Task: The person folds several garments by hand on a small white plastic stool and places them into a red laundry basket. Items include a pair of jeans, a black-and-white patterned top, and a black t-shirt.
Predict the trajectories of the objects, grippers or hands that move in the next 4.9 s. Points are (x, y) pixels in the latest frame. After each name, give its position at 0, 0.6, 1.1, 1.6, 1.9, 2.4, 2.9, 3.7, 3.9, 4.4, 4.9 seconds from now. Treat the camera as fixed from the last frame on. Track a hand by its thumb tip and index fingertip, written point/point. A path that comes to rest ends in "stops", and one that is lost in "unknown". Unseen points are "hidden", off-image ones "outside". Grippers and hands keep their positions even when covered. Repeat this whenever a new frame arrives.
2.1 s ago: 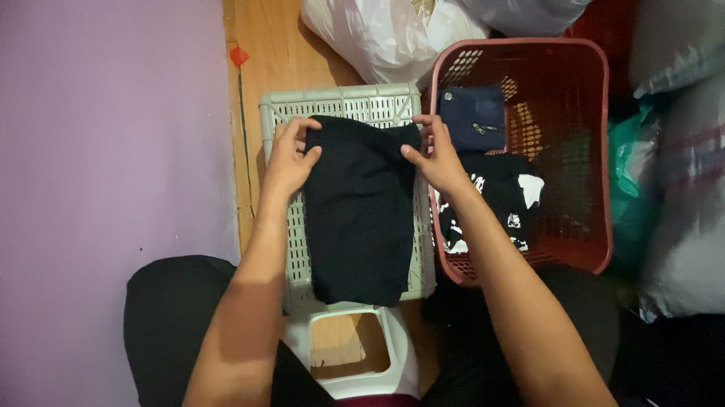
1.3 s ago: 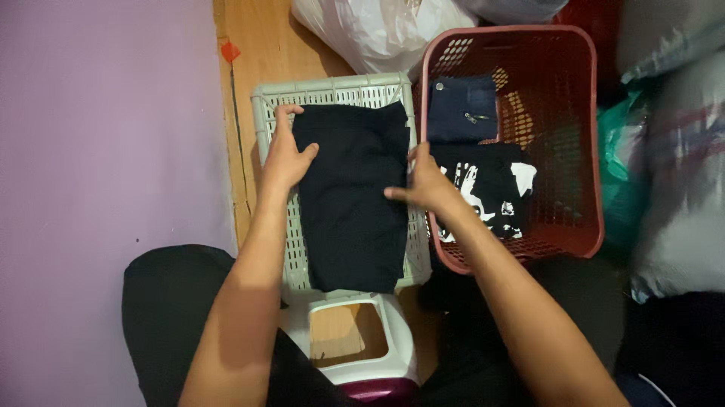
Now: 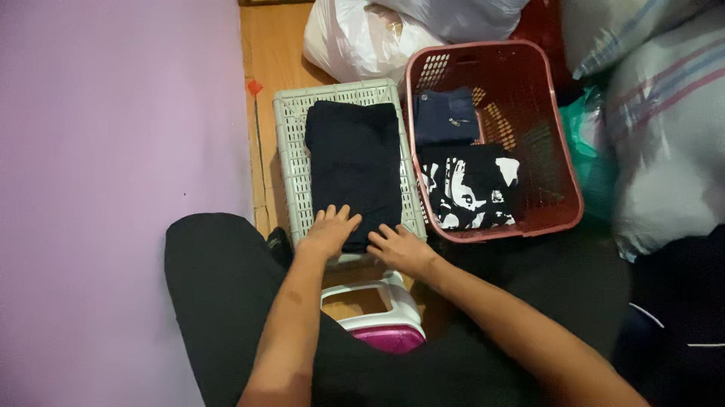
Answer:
black folded trousers with white label: (355, 175) (355, 184) (360, 200) (359, 203) (359, 203) (358, 202) (359, 200) (361, 193) (361, 192) (359, 182) (359, 179)
left hand: (334, 250)/(358, 222) (355, 207)/(357, 200) (349, 186)/(345, 139) (323, 151)/(309, 138) (327, 150)/(319, 136) (330, 151)/(322, 135) (321, 140)/(309, 119) (322, 151)/(307, 119) (326, 159)/(316, 128) (360, 193)/(363, 188) (358, 212)/(365, 197)
right hand: (388, 267)/(371, 246) (375, 216)/(373, 195) (398, 140)/(393, 134) (393, 142)/(400, 126) (395, 142)/(401, 135) (398, 148)/(401, 135) (389, 137)/(403, 133) (394, 143)/(410, 115) (391, 147)/(409, 118) (363, 257)/(355, 225) (368, 253)/(357, 240)

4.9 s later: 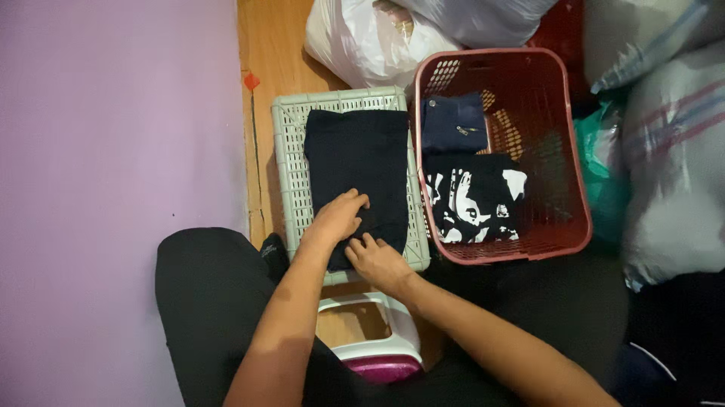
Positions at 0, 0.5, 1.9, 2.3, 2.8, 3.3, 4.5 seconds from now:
black folded trousers with white label: (359, 187) (361, 186) (368, 191) (366, 192) (361, 193) (366, 187) (445, 127)
left hand: (356, 221)/(365, 206) (359, 222)/(367, 206) (348, 177)/(330, 161) (343, 170)/(318, 152) (338, 179)/(305, 169) (345, 167)/(332, 145) (429, 154)/(433, 119)
right hand: (366, 264)/(355, 250) (373, 264)/(357, 243) (377, 165)/(377, 157) (374, 165)/(386, 142) (388, 193)/(414, 186) (397, 194)/(405, 187) (466, 149)/(466, 122)

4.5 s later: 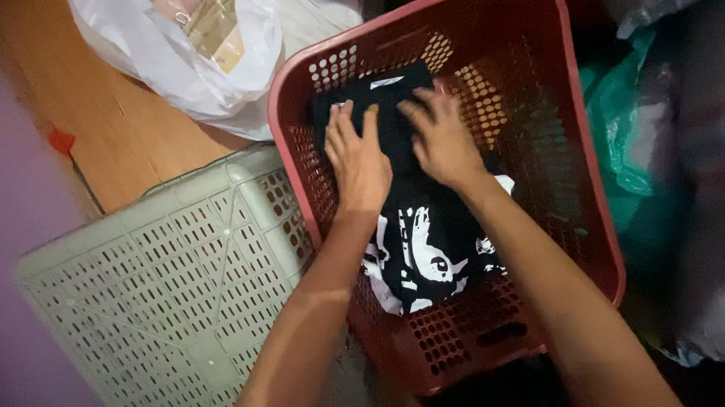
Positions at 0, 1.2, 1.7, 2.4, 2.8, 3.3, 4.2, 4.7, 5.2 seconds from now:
black folded trousers with white label: (379, 122) (376, 136) (376, 136) (376, 136) (376, 136) (376, 136) (376, 136) hidden hidden
left hand: (371, 159)/(361, 110) (431, 222)/(432, 200) outside outside outside outside outside outside outside/(176, 365)
right hand: (422, 136)/(412, 99) (465, 200)/(461, 172) outside outside outside outside outside outside unknown

